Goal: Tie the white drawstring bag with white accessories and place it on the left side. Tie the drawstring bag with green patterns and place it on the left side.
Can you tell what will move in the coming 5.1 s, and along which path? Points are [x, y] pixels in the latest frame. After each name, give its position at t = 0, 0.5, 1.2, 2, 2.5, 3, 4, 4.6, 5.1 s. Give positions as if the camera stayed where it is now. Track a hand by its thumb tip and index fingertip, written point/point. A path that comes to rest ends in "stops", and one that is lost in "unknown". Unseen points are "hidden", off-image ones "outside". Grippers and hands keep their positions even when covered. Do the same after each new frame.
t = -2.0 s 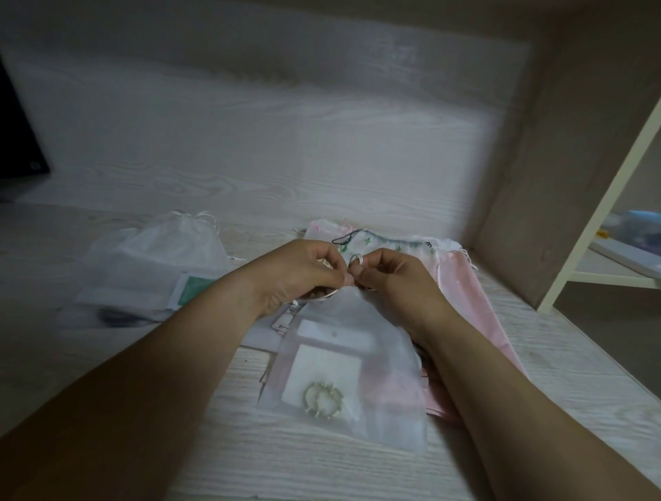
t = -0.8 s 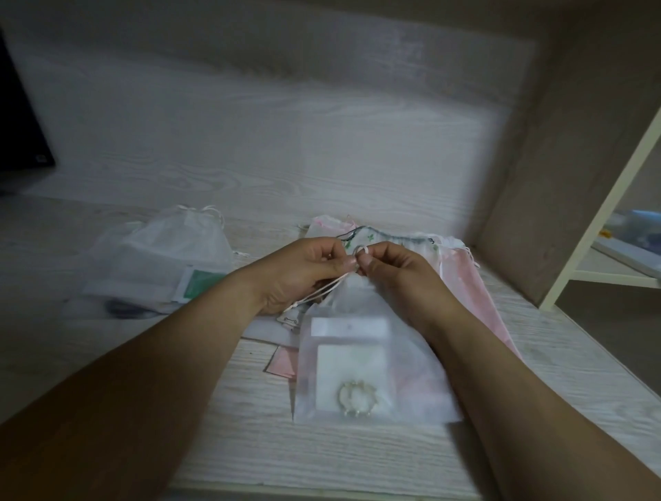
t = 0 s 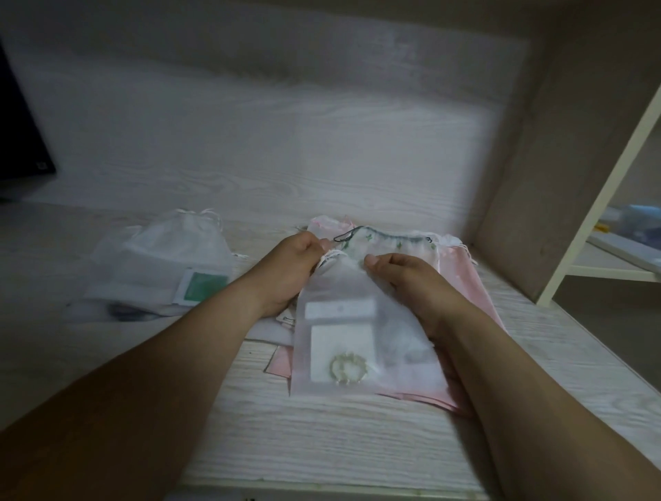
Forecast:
translucent white drawstring bag with accessories: [353, 333] [353, 312] [243, 259] [190, 264] [166, 264] stops
green cactus-patterned drawstring bag: [387, 248] [387, 248] [387, 248] [387, 248] [387, 248] [378, 280] [342, 321] stops
left hand: [328, 241]/[325, 257] [344, 265]/[327, 272] [208, 209]/[201, 253] [166, 251]/[160, 223] [275, 244]/[272, 261] [349, 250]/[338, 260] [325, 245]/[333, 239] [314, 221]/[337, 231] [271, 214]/[282, 233]
right hand: [364, 259]/[365, 270] [376, 258]/[383, 285] [285, 231]/[290, 262] [207, 253]/[222, 238] [333, 237]/[338, 241] [427, 265]/[432, 276] [377, 244]/[369, 257] [385, 234]/[366, 237] [420, 240]/[417, 249]

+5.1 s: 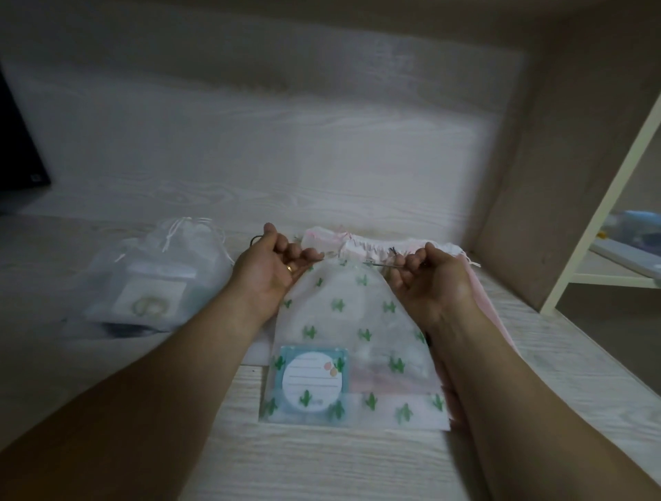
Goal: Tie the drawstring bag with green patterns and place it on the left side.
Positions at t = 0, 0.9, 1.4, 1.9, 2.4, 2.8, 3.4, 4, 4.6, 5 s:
green cactus-patterned drawstring bag: [351, 346] [350, 401] [344, 388] [340, 408] [332, 390] [334, 389] [338, 394] [349, 392] [350, 390] [361, 384]
left hand: [272, 226]/[284, 246] [342, 250]/[326, 267] [307, 224]/[315, 247] [337, 227]/[357, 227] [348, 251]/[342, 273] [337, 273]/[329, 286] [346, 281]/[339, 296] [349, 281]/[341, 295] [343, 284]/[343, 288] [344, 276]/[342, 281]
right hand: [422, 250]/[420, 260] [342, 274]/[336, 283] [348, 279]/[348, 290] [322, 293]/[321, 303] [342, 272]/[341, 283] [341, 284]/[352, 288] [347, 287]/[350, 286] [348, 275]/[346, 275] [344, 271]/[338, 275] [353, 265]/[350, 269]

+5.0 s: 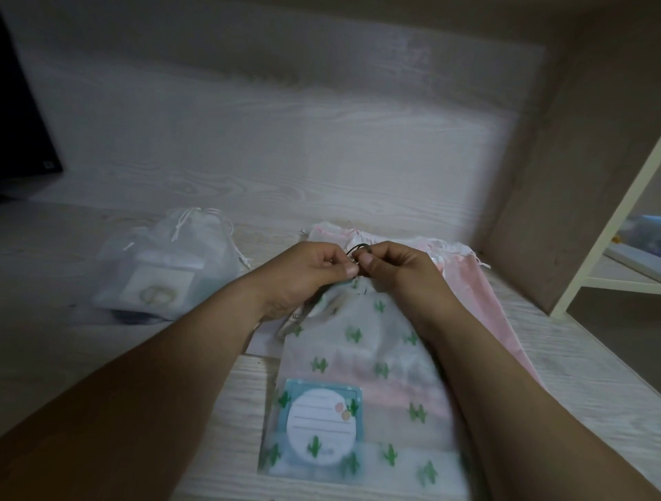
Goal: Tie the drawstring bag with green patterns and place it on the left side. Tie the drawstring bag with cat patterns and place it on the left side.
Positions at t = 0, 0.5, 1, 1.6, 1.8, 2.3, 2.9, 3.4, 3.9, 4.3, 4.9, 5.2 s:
green cactus-patterned drawstring bag: [367, 380] [360, 364] [355, 357] [357, 315] [344, 310] [186, 248] [199, 263] [171, 259] stops
white cat-patterned drawstring bag: [346, 275] [346, 275] [346, 275] [346, 275] [346, 275] [346, 275] [346, 275] [346, 275] [369, 313] [376, 305] [370, 311] [369, 301]
left hand: [353, 271]/[350, 277] [339, 252]/[333, 269] [328, 237]/[322, 258] [333, 243]/[318, 259] [311, 227]/[313, 252] [146, 174]/[132, 202] [187, 231]/[191, 200] [329, 256]/[327, 246] [343, 261]/[320, 263] [346, 253]/[340, 255] [335, 262]/[343, 270] [336, 241]/[349, 244]
right hand: [361, 260]/[359, 264] [379, 246]/[373, 258] [368, 254]/[366, 282] [390, 233]/[378, 266] [368, 233]/[381, 272] [233, 199]/[236, 221] [228, 234]/[231, 224] [414, 267]/[423, 269] [402, 279]/[410, 286] [398, 277]/[398, 265] [388, 261]/[378, 269] [389, 250]/[382, 255]

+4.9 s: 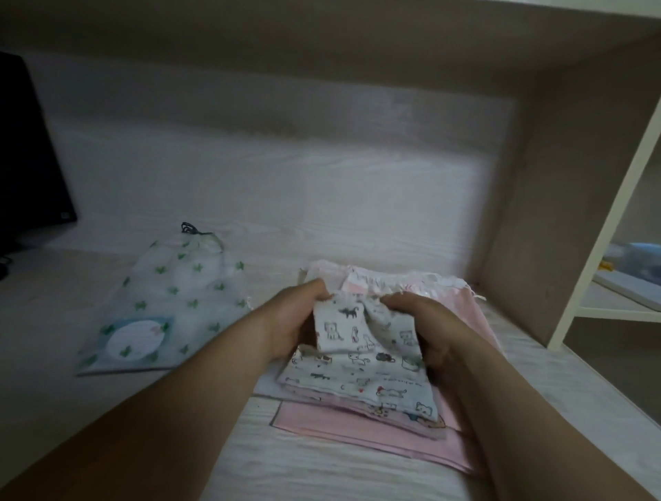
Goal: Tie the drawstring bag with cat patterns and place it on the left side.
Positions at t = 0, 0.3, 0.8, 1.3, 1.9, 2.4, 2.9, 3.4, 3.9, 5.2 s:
white cat-patterned drawstring bag: [362, 353] [360, 344] [360, 343] [365, 349] [358, 366] [364, 374] [359, 368] [361, 364] [358, 376] [371, 371]
left hand: [332, 301]/[339, 309] [332, 281]/[344, 284] [324, 275]/[339, 275] [306, 273]/[322, 285] [354, 280]/[366, 290] [385, 318]/[395, 328] [351, 283]/[367, 301] [328, 289]/[328, 299] [290, 248]/[303, 257] [370, 282]/[357, 269]
right hand: [383, 298]/[373, 307] [383, 288]/[377, 292] [407, 291]/[399, 299] [434, 293]/[443, 297] [409, 269]/[407, 279] [396, 254]/[373, 256] [337, 304]/[350, 325] [364, 299]/[351, 304] [342, 320]/[342, 328] [357, 310]/[364, 329]

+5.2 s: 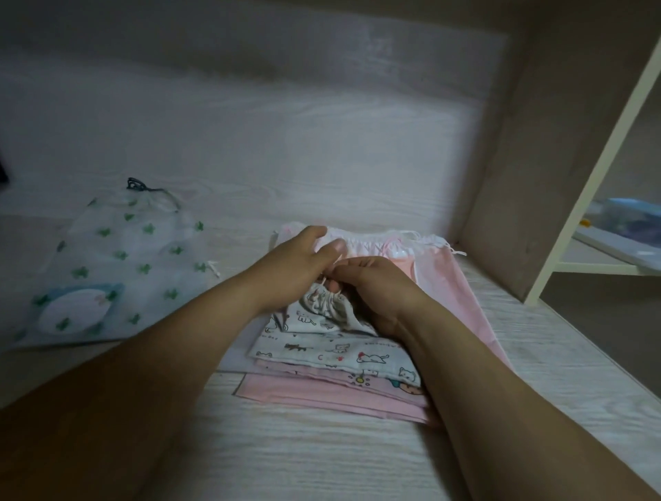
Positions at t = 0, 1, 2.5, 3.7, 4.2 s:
white cat-patterned drawstring bag: [336, 333] [332, 334] [333, 331] [336, 315] [334, 305]
left hand: [343, 239]/[331, 227] [324, 280]/[325, 284] [325, 260]/[323, 270] [307, 263]/[305, 276] [320, 239]/[329, 245]
right hand: [331, 270]/[337, 290] [313, 277]/[326, 279] [330, 259]/[332, 260] [349, 255]/[355, 260] [358, 239]/[362, 269]

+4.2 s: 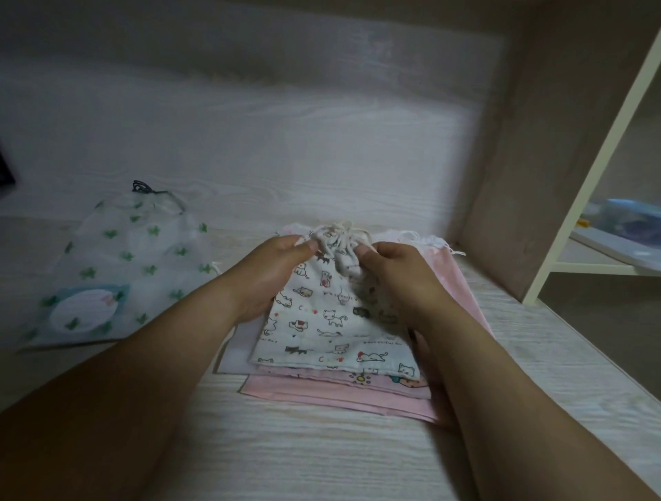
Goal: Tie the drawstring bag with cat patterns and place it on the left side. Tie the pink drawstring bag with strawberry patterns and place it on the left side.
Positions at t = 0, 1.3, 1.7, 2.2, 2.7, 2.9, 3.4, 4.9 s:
white cat-patterned drawstring bag: [336, 305] [122, 252] [146, 267] stops
pink strawberry-patterned drawstring bag: [346, 377] [346, 377] [346, 377] [346, 377] [346, 377] [354, 330] [358, 327] [342, 346]
left hand: [321, 240]/[330, 246] [100, 177]/[86, 180] [130, 207]/[126, 166] [312, 246]/[312, 238] [322, 273]/[305, 277] [319, 278]/[308, 276] [322, 254]/[325, 265] [319, 247]/[329, 246]
right hand: [359, 240]/[363, 269] [179, 169]/[197, 194] [258, 191]/[274, 201] [408, 245]/[400, 252] [382, 289]/[394, 299] [379, 287]/[389, 299] [368, 272]/[377, 263] [369, 275]/[354, 273]

